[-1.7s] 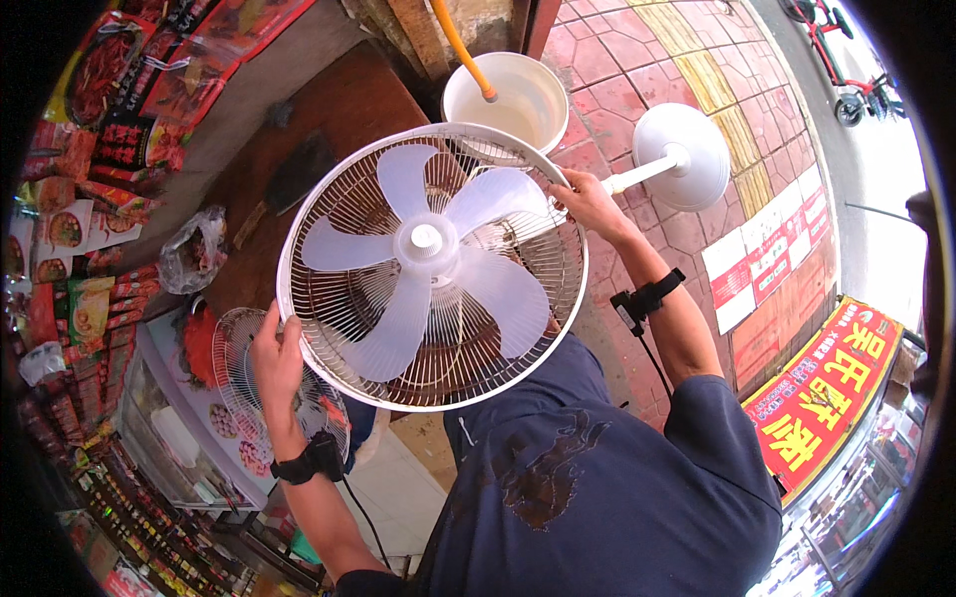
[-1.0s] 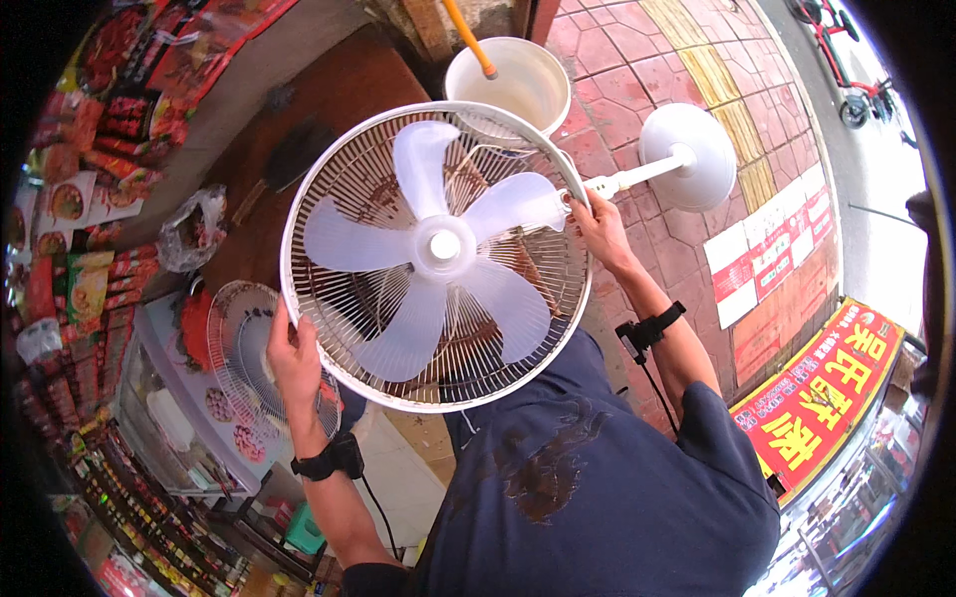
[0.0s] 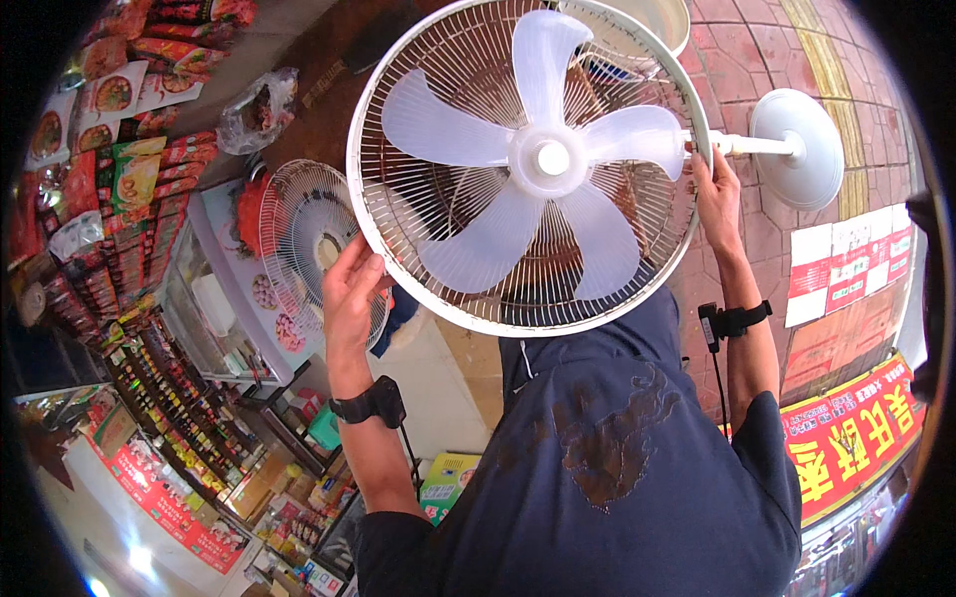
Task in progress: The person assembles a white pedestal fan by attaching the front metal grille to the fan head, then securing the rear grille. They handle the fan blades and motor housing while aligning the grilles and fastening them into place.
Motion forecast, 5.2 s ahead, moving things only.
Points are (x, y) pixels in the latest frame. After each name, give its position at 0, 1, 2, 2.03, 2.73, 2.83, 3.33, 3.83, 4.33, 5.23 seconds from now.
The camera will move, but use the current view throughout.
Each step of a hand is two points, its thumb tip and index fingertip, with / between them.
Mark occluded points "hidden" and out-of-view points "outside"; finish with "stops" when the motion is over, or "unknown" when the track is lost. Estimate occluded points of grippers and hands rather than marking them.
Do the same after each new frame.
white pedestal fan: (550, 160) (537, 143) (528, 120) (528, 120) (527, 118) (526, 117) (536, 118) (548, 148) (562, 172) (554, 167)
left hand: (375, 254)/(374, 226) (373, 244)/(370, 218) (367, 219)/(347, 183) (367, 218)/(347, 183) (362, 220)/(344, 186) (364, 215)/(347, 182) (364, 210)/(347, 177) (384, 238)/(359, 197) (403, 259)/(374, 216) (388, 245)/(364, 202)
right hand: (695, 154)/(687, 143) (684, 135)/(680, 116) (679, 122)/(676, 109) (679, 121)/(676, 109) (683, 118)/(676, 121) (685, 119)/(677, 124) (690, 136)/(683, 130) (692, 163)/(689, 147) (693, 170)/(692, 162) (689, 159)/(679, 153)

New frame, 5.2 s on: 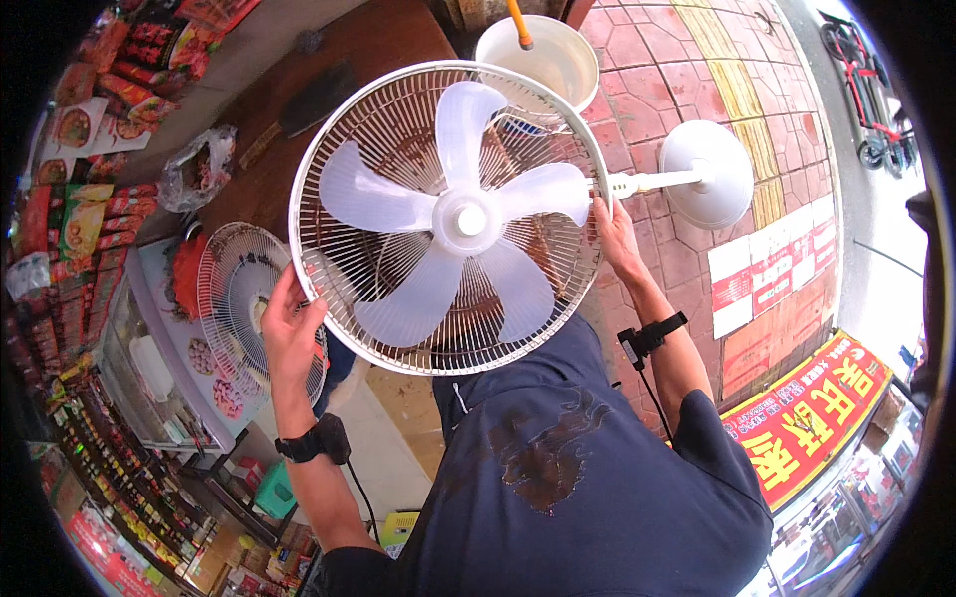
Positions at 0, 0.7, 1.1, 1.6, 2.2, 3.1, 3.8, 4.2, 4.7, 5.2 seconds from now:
white pedestal fan: (469, 221) (469, 218) (462, 208) (455, 199) (450, 187) (445, 181) (443, 178) (444, 177) (443, 177) (453, 201)
left hand: (322, 301)/(299, 260) (322, 304)/(298, 262) (319, 304)/(292, 256) (314, 295)/(289, 250) (308, 284)/(289, 246) (293, 271)/(281, 238) (285, 252)/(276, 222) (285, 256)/(276, 224) (286, 256)/(277, 224) (304, 277)/(282, 234)
right hand: (595, 200)/(585, 196) (595, 194)/(585, 193) (591, 182)/(582, 187) (587, 171)/(581, 181) (582, 160)/(576, 171) (584, 153)/(581, 173) (584, 156)/(581, 176) (585, 159)/(586, 178) (586, 164)/(587, 180) (591, 192)/(587, 193)

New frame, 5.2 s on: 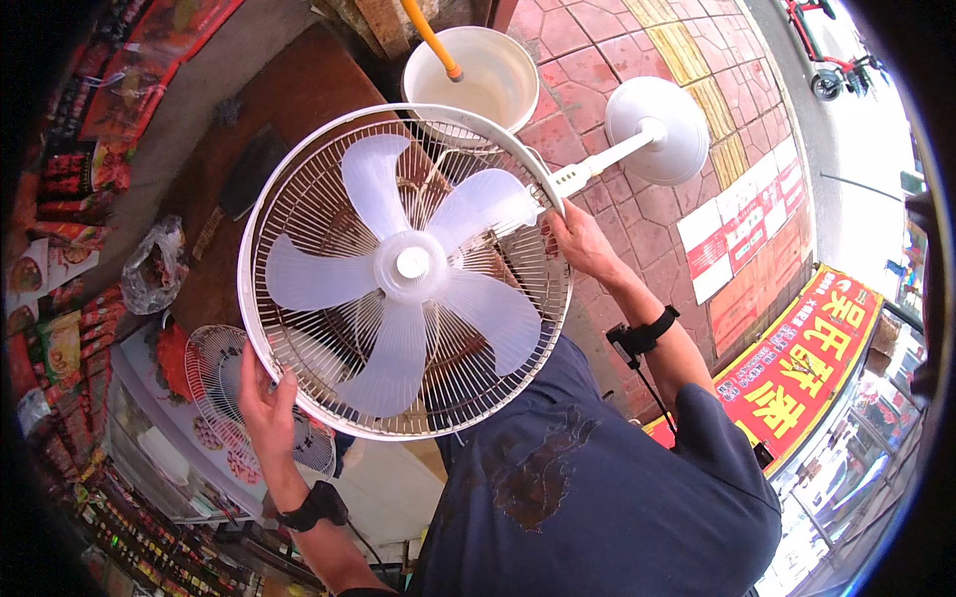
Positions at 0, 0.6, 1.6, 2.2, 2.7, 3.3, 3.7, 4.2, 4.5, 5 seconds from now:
white pedestal fan: (412, 264) (427, 300) (423, 289) (424, 284) (420, 283) (422, 289) (428, 285) (436, 289) stops
left hand: (288, 375)/(254, 336) (307, 400)/(267, 363) (298, 377)/(261, 342) (310, 395)/(281, 357) (295, 380)/(266, 347) (271, 343)/(255, 309) (274, 343)/(259, 305) (276, 347)/(257, 308) stops
right hand: (550, 214)/(547, 213) (552, 251)/(546, 237) (552, 247)/(546, 234) (552, 242)/(544, 230) (551, 241)/(543, 228) (549, 261)/(543, 247) (539, 341)/(549, 295) (539, 336)/(551, 304) (542, 336)/(544, 319) (536, 335)/(541, 328)

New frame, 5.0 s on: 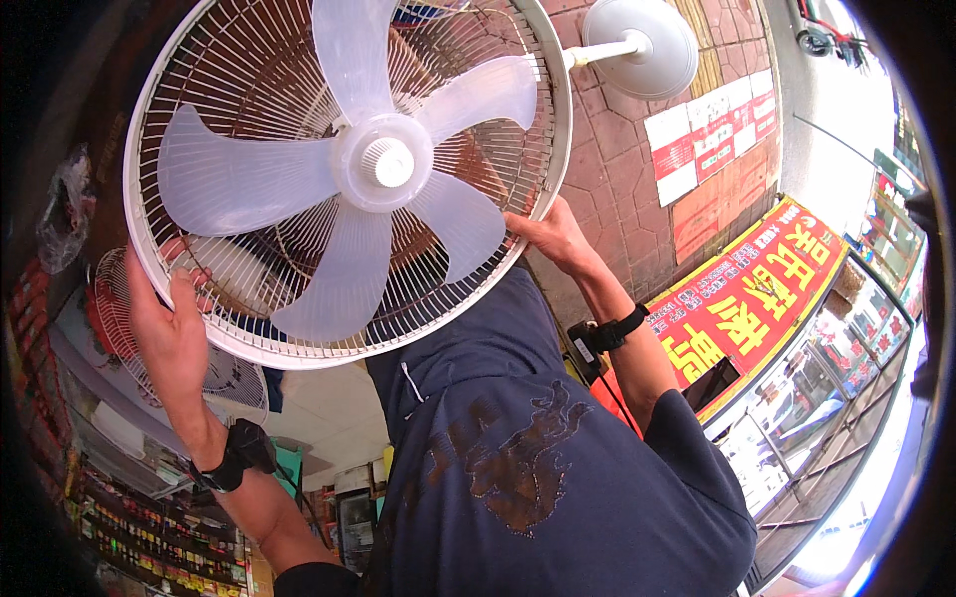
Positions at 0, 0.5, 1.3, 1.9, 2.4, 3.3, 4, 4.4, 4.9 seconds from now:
left hand: (176, 271)/(151, 228) (177, 274)/(152, 230) (178, 270)/(150, 214) (179, 266)/(151, 212) (181, 267)/(153, 209) (179, 268)/(152, 212) (182, 269)/(152, 214) (179, 266)/(150, 212) (175, 260)/(149, 206)
right hand: (506, 218)/(511, 210) (507, 212)/(503, 202) (542, 120)/(541, 107) (492, 3)/outside (494, 2)/outside outside outside outside outside

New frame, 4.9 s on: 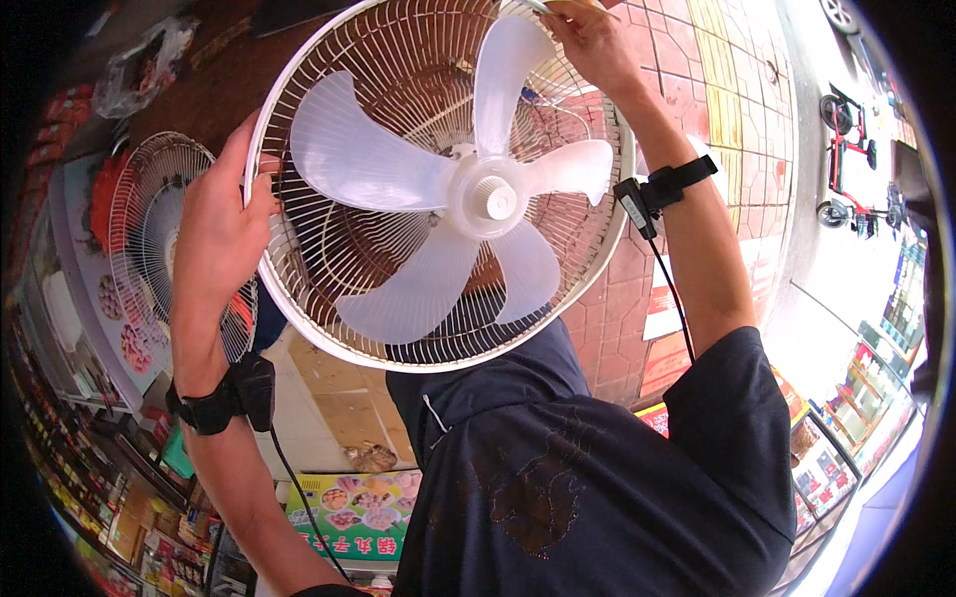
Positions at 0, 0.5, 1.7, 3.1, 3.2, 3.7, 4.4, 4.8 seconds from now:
white pedestal fan: (490, 197) (484, 193) (469, 197) (441, 203) (441, 203) (448, 208) (453, 206) (460, 197)
left hand: (261, 174)/(268, 109) (262, 173)/(261, 124) (266, 163)/(260, 130) (317, 29)/(307, 44) (319, 28)/(309, 44) (317, 33)/(312, 45) (235, 168)/(244, 165) (251, 193)/(250, 167)
right hand: (550, 17)/(551, 16) outside outside (391, 9)/outside (392, 8)/outside (391, 7)/outside (389, 9)/(389, 1) (423, 13)/outside

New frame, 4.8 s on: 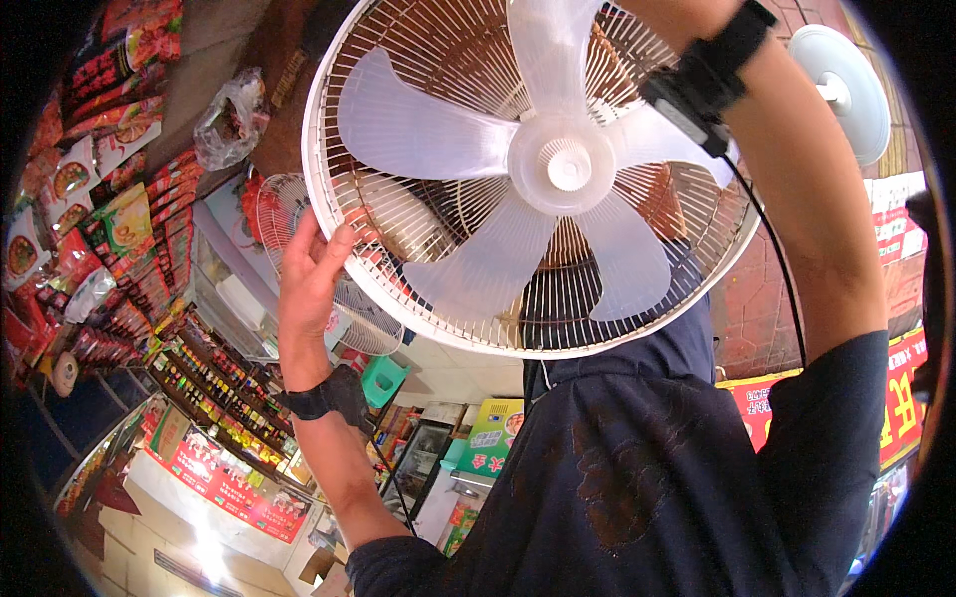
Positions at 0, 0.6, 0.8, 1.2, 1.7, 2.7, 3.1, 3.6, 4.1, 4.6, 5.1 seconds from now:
white pedestal fan: (563, 164) (567, 157) (569, 168) (593, 204) (600, 238) (596, 204) (591, 161) (571, 130) (559, 114) (534, 94) (542, 84)
round wire front grille: (329, 272) (329, 272) (329, 272) (329, 272) (329, 272) (329, 272) (329, 272) (329, 272) (327, 281) (188, 351) (95, 151)
left hand: (342, 222)/(343, 190) (352, 239)/(344, 203) (409, 319)/(388, 267) (509, 354)/(504, 322) (511, 348)/(504, 319) (514, 328)/(502, 298) (513, 323)/(493, 283) (460, 300)/(462, 276) (399, 296)/(402, 273) (319, 364)/(294, 348) (228, 329)/(200, 310)
right hand: outside (718, 193)/(715, 185) (719, 199)/(712, 199) (723, 216)/(718, 209) (715, 242)/(710, 237) (707, 246)/(705, 227) (737, 203)/(729, 181) (757, 120)/(749, 117) (756, 94)/(749, 92) (744, 88)/(732, 71) (739, 97)/(722, 65)

